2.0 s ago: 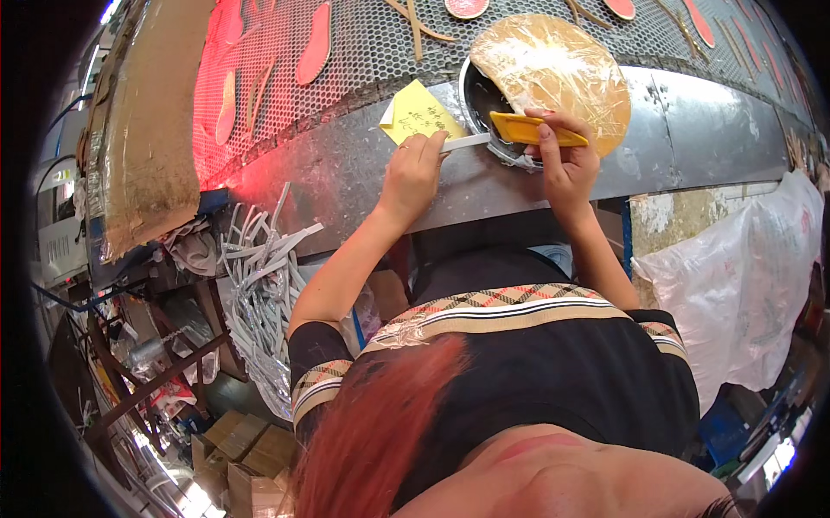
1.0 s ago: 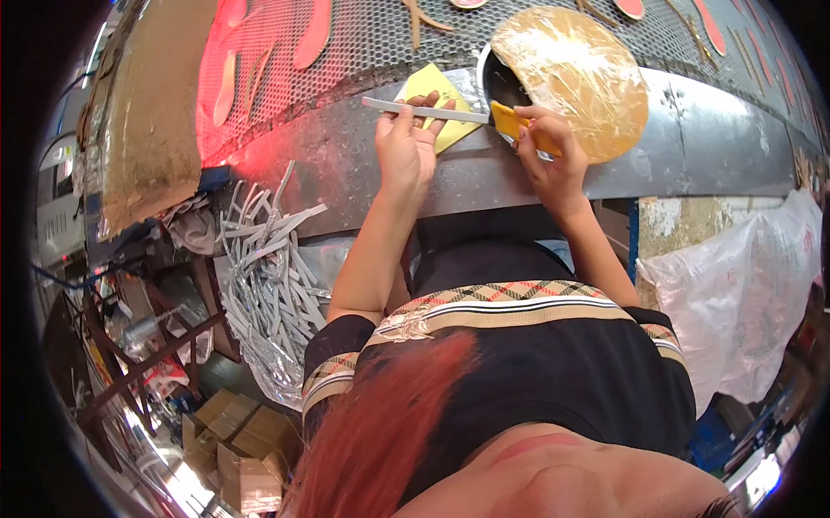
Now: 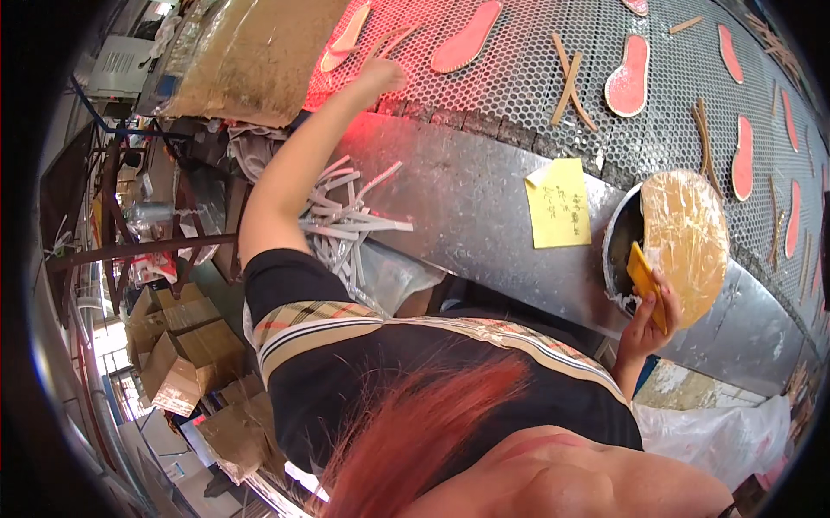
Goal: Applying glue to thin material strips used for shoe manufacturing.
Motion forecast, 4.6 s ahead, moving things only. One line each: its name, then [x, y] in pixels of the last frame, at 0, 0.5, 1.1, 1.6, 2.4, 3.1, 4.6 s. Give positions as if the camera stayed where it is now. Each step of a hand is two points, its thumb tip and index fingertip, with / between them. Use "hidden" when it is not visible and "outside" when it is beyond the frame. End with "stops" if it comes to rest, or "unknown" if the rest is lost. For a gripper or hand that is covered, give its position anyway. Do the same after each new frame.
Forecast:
yellow glue brush: [646, 285] [633, 301] [634, 284] [635, 284] [643, 277] [638, 286] [655, 304]
thin silver-grey strip: hidden [392, 187] [554, 190] [561, 164] [571, 213] [560, 197] [386, 8]
thin silver-grey strip: hidden hidden [507, 272] [536, 244] stops
left hand: [401, 70]/[406, 76] [406, 163]/[404, 152] [557, 194]/[570, 178] [551, 166]/[565, 167] [579, 221]/[578, 215] [557, 185]/[553, 174] [393, 10]/[389, 5]
right hand: [650, 295]/[665, 286] [634, 300]/[640, 295] [635, 289]/[642, 278] [635, 286]/[643, 275] [641, 271]/[648, 263] [635, 280]/[642, 278] [660, 304]/[671, 303]

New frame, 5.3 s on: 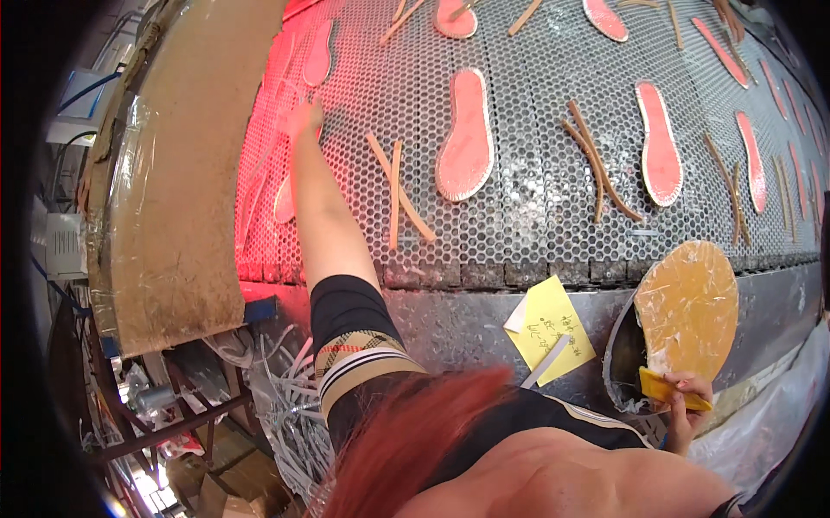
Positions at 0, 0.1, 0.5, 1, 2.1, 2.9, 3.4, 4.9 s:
yellow glue brush: [673, 391] [670, 395] [658, 386] [653, 404] [635, 393] [640, 386] [641, 380] [634, 380]
thin silver-grey strip: hidden hidden hidden [199, 112] [543, 376] [527, 361] [585, 354] hidden
thin silver-grey strip: [427, 394] [427, 394] [427, 394] [427, 394] [427, 394] [427, 394] [427, 394] [436, 418]
left hand: [317, 98]/[307, 106] [329, 95]/[317, 97] [250, 123]/[245, 111] [198, 106]/[213, 99] [535, 383]/[533, 391] [526, 355]/[539, 358] [595, 378]/[592, 345] [422, 390]/[424, 381]
right hand: [675, 392]/[682, 386] [673, 395]/[677, 390] [658, 387]/[661, 381] [651, 402]/[654, 398] [629, 393]/[637, 391] [638, 384]/[643, 383] [643, 373]/[653, 370] [635, 378]/[642, 371]

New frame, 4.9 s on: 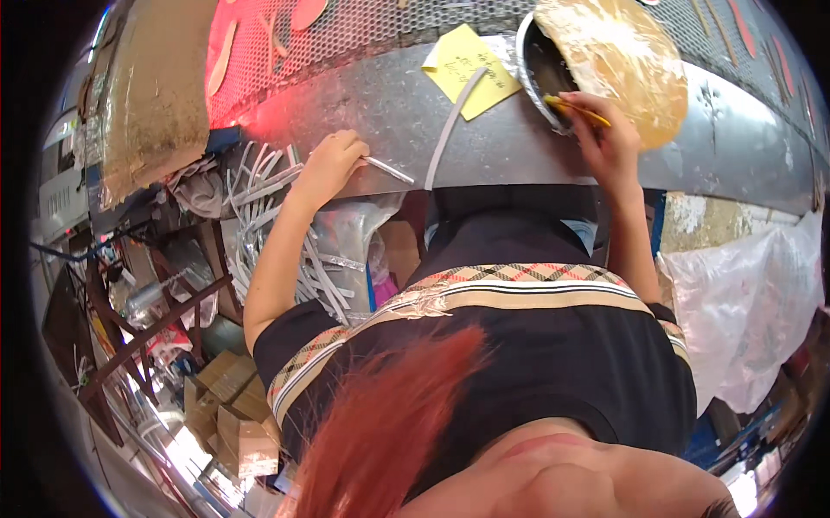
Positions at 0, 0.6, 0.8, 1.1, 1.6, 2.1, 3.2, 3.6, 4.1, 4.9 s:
yellow glue brush: [576, 110] [592, 101] [577, 93] [580, 106] [574, 103] [605, 116] [606, 109] [582, 104] [601, 112] [628, 98]
thin silver-grey strip: [366, 159] [484, 103] [488, 99] [456, 50] [465, 58] [250, 23] [245, 30] [245, 30] [245, 30] hidden
thin silver-grey strip: [449, 126] [449, 126] [449, 126] [449, 126] [449, 126] [449, 126] [486, 125] [472, 110] [460, 80] [226, 21]
left hand: [364, 161]/[364, 147] [459, 103]/[490, 87] [462, 101]/[491, 83] [442, 42]/[441, 29] [456, 51]/[452, 42] [261, 35]/[266, 27] [470, 138]/[461, 127] [471, 119]/[466, 110] [471, 77]/[467, 71] [246, 11]/[246, 10]
right hand: [578, 111]/[579, 96] [591, 94]/[598, 84] [572, 87]/[578, 77] [580, 96]/[583, 89] [569, 96]/[578, 89] [606, 110]/[614, 106] [601, 106]/[609, 96] [578, 99]/[581, 90] [595, 103]/[608, 100] [639, 103]/[647, 92]

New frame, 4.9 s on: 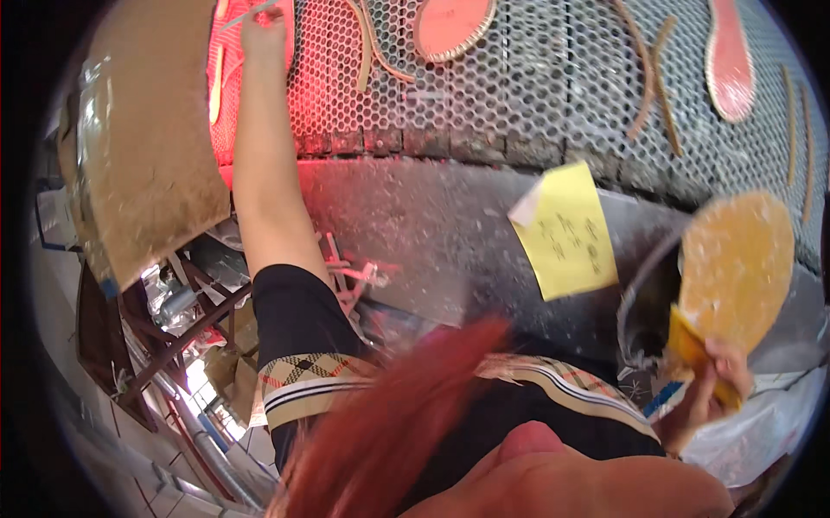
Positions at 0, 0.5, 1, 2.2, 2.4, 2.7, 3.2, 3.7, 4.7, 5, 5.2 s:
yellow glue brush: [700, 355] [722, 379] [684, 340] [662, 338] [672, 339] [673, 339] [681, 343] [660, 346] [670, 356] [649, 338] [670, 336]
thin silver-grey strip: hidden hidden hidden [333, 242] [335, 242] [411, 229] [504, 238] [551, 285] [545, 260] [545, 233] [564, 227]
thin silver-grey strip: hidden hidden hidden hidden [336, 234] [409, 221] [498, 226] [552, 265] [524, 246] [522, 222] [534, 211]
thin silver-grey strip: hidden hidden hidden hidden hidden [421, 134] [471, 155] [474, 163] stops
left hand: outside [250, 8]/[261, 1] [309, 146]/[338, 124] [349, 252]/[344, 242] [342, 256]/[338, 244] [415, 248]/[415, 224] [479, 255]/[494, 235] [571, 293]/[557, 277] [546, 251]/[551, 245] [555, 228]/[557, 221] [548, 213]/[563, 205]
right hand: [704, 367]/[717, 367] [730, 393]/[746, 381] [684, 348]/[695, 340] [668, 337]/[673, 343] [676, 335]/[681, 342] [676, 334]/[685, 338] [682, 337]/[693, 344] [659, 340]/[667, 343] [670, 345]/[679, 357] [658, 329]/[664, 343] [673, 326]/[686, 335]

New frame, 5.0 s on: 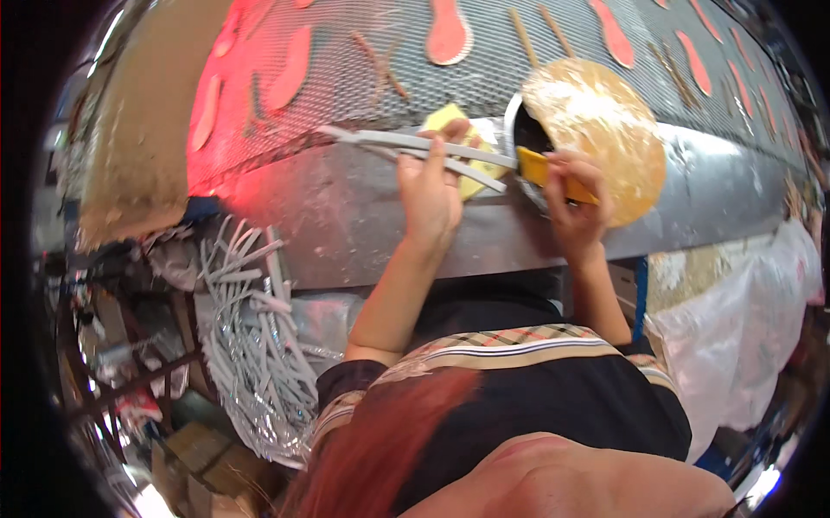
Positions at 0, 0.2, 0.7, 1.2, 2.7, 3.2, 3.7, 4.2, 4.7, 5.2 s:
yellow glue brush: [555, 176] [578, 182] [584, 185] [592, 185] [579, 186] [579, 183] [569, 188] [564, 187] [570, 189] [563, 177]
thin silver-grey strip: [434, 145] [448, 141] [322, 83] hidden hidden hidden hidden hidden hidden hidden
thin silver-grey strip: [418, 153] [425, 146] [331, 89] [460, 187] [285, 80] [240, 98] hidden hidden hidden hidden
thin silver-grey strip: [383, 152] [383, 152] [383, 152] [383, 152] [383, 152] [376, 140] [417, 146] [441, 167] [406, 140] [439, 151]
left hand: [440, 138]/[439, 132] [432, 132]/[441, 127] [295, 64]/[316, 61] [470, 184]/[463, 196] [292, 79]/[296, 75] [365, 166]/[377, 139] [427, 158]/[430, 146] [467, 182]/[482, 171] [435, 142]/[439, 141] [414, 139]/[430, 156]
right hand: [558, 169]/[566, 166] [575, 176]/[586, 166] [584, 180]/[599, 164] [591, 182]/[613, 169] [584, 179]/[592, 174] [585, 181]/[595, 170] [571, 187]/[577, 176] [565, 181]/[576, 171] [566, 188]/[573, 176] [561, 168]/[569, 157]

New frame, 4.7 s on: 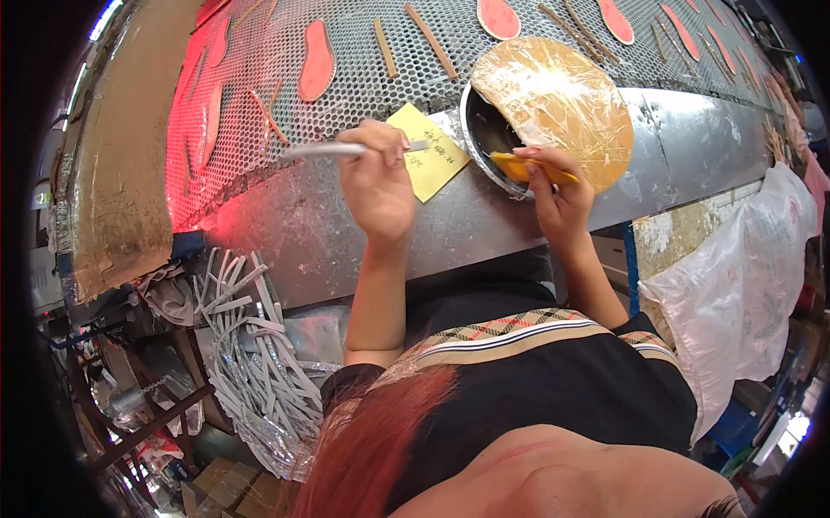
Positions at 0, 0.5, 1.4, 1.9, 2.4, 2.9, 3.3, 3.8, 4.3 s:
yellow glue brush: [532, 167] [524, 156] [542, 163] [534, 157] [549, 139] [529, 161] [542, 165] [531, 160] [520, 167]
thin silver-grey strip: [363, 149] [400, 153] hidden hidden [223, 65] stops
thin silver-grey strip: hidden hidden hidden [216, 282] [401, 87] [423, 171] [406, 194] [403, 168] [403, 156]
left hand: [382, 146]/[388, 144] [366, 147]/[385, 160] [229, 245]/[227, 212] [223, 290]/[217, 277] [407, 98]/[389, 91] [414, 178]/[414, 174] [417, 187]/[409, 190] [411, 180]/[407, 176] [418, 152]/[413, 143]
right hand: [528, 167]/[532, 153] [521, 148]/[527, 135] [550, 160]/[552, 145] [543, 153]/[544, 137] [564, 136]/[556, 116] [541, 156]/[538, 141] [543, 160]/[545, 150] [529, 157]/[531, 147] [523, 162]/[527, 151]

